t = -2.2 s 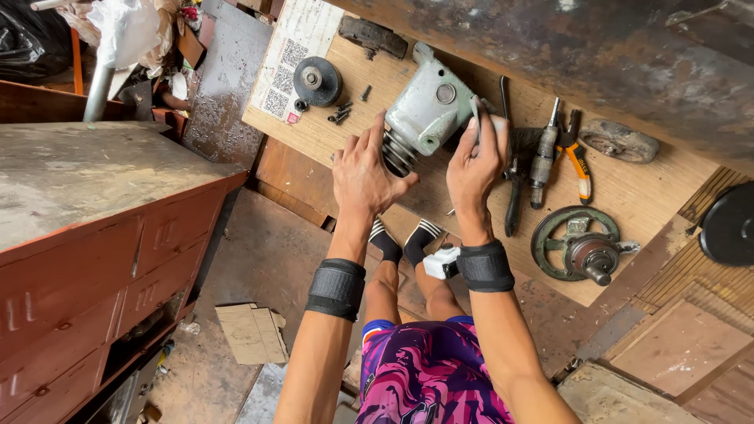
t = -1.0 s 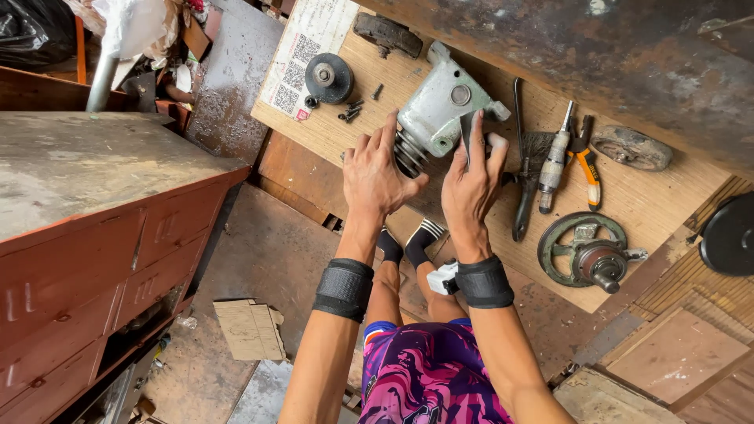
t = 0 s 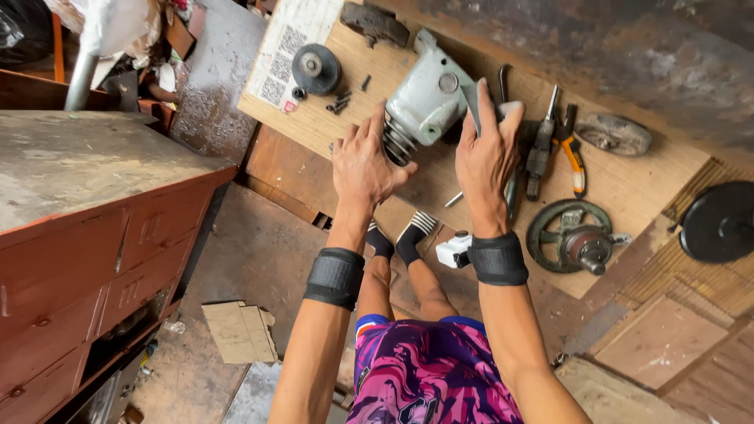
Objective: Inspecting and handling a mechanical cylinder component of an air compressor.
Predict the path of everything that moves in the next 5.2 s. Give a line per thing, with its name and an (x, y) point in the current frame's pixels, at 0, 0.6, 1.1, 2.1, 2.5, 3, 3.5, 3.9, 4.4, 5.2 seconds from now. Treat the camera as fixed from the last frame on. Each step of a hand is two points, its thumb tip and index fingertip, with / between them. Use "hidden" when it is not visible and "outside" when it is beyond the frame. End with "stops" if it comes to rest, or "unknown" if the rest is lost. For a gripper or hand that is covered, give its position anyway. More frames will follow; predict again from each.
pale green compressor pump with finned cylinder: (421, 110) (421, 111) (421, 112) (421, 110) (423, 109) (436, 112) (435, 110) (434, 112) (428, 111) (419, 104)
gray sandpaper piece: (474, 106) (475, 119) (485, 121) (463, 107) (450, 142) (469, 132) (465, 134) (468, 133) (456, 137) (429, 140)
left hand: (413, 171)/(378, 99) (412, 172)/(379, 101) (412, 174)/(379, 101) (413, 171)/(377, 99) (416, 168)/(381, 98) (425, 171)/(396, 99) (426, 169)/(394, 100) (423, 169)/(391, 101) (421, 170)/(384, 101) (413, 165)/(374, 95)
right hand: (470, 114)/(484, 79) (473, 134)/(481, 100) (482, 133)/(488, 98) (459, 119)/(466, 86) (444, 153)/(450, 135) (460, 144)/(448, 149) (454, 145)/(451, 149) (457, 139)/(454, 138) (453, 148)/(459, 130) (421, 134)/(438, 137)

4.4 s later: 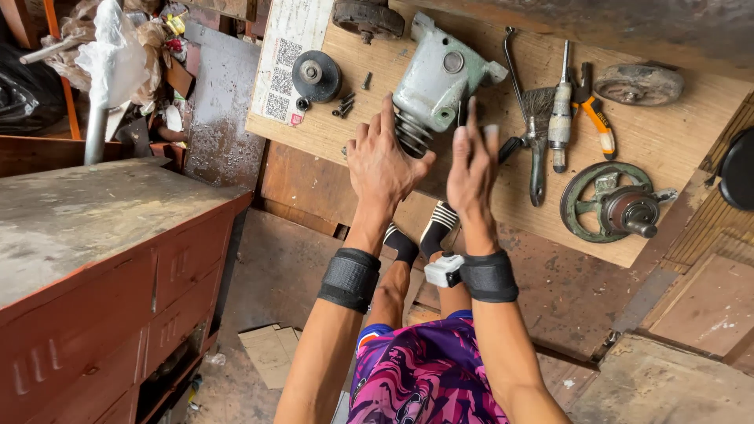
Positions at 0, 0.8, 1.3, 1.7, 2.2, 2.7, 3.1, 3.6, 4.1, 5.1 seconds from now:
pale green compressor pump with finned cylinder: (429, 97) (419, 89) (413, 83) (413, 80) (414, 85) (418, 87) (419, 84) (421, 86) (419, 89) (416, 99)
gray sandpaper piece: (462, 118) (435, 125) (427, 119) (430, 116) (443, 126) (450, 137) (443, 134) (453, 132) (444, 122) (366, 140)
left hand: (431, 158)/(383, 94) (422, 154)/(372, 89) (418, 147)/(365, 86) (418, 151)/(364, 83) (419, 151)/(363, 84) (423, 152)/(368, 86) (423, 152)/(369, 87) (424, 151)/(371, 85) (425, 152)/(372, 91) (349, 135)/(355, 136)
right hand: (460, 129)/(464, 111) (425, 121)/(443, 120) (422, 113)/(437, 125) (427, 111)/(441, 123) (436, 123)/(447, 125) (442, 129)/(458, 139) (430, 129)/(448, 142) (439, 130)/(459, 142) (439, 123)/(447, 125) (396, 156)/(422, 121)

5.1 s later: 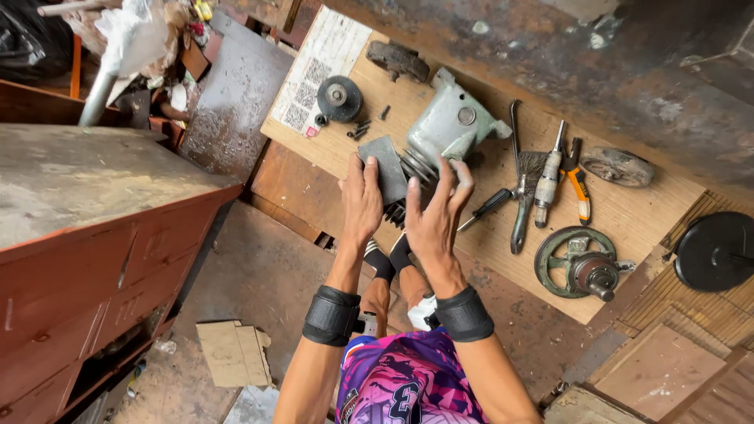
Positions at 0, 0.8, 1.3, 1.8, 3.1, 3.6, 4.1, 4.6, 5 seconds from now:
pale green compressor pump with finned cylinder: (438, 141) (457, 146) (463, 146) (454, 138) (462, 138) stops
gray sandpaper piece: (384, 167) (412, 157) (432, 148) (423, 151) (441, 117) (434, 138) (434, 145) (432, 148) (441, 118)
left hand: (371, 160)/(374, 162) (405, 142)/(399, 131) (446, 132)/(422, 141) (438, 136)/(412, 149) (456, 100)/(436, 113) (447, 120)/(424, 136) (448, 131)/(421, 149) (447, 135)/(418, 150) (456, 110)/(431, 125)
right hand: (411, 187)/(439, 161) (440, 194)/(478, 167) (438, 183)/(493, 160) (449, 173)/(485, 155) stops

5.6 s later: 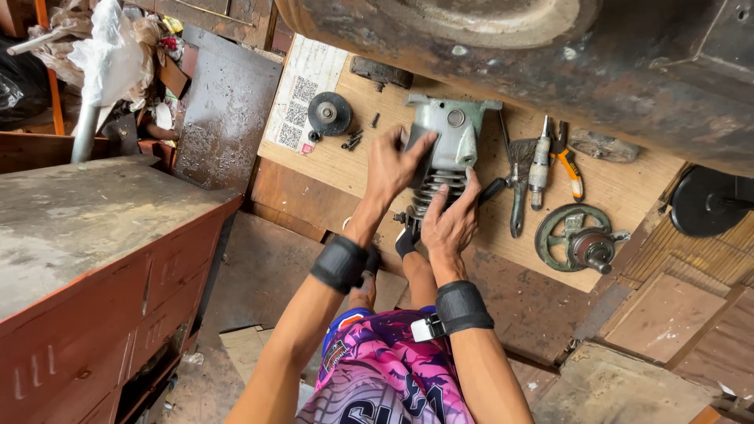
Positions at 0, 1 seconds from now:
gray sandpaper piece: (421, 151) (423, 134)

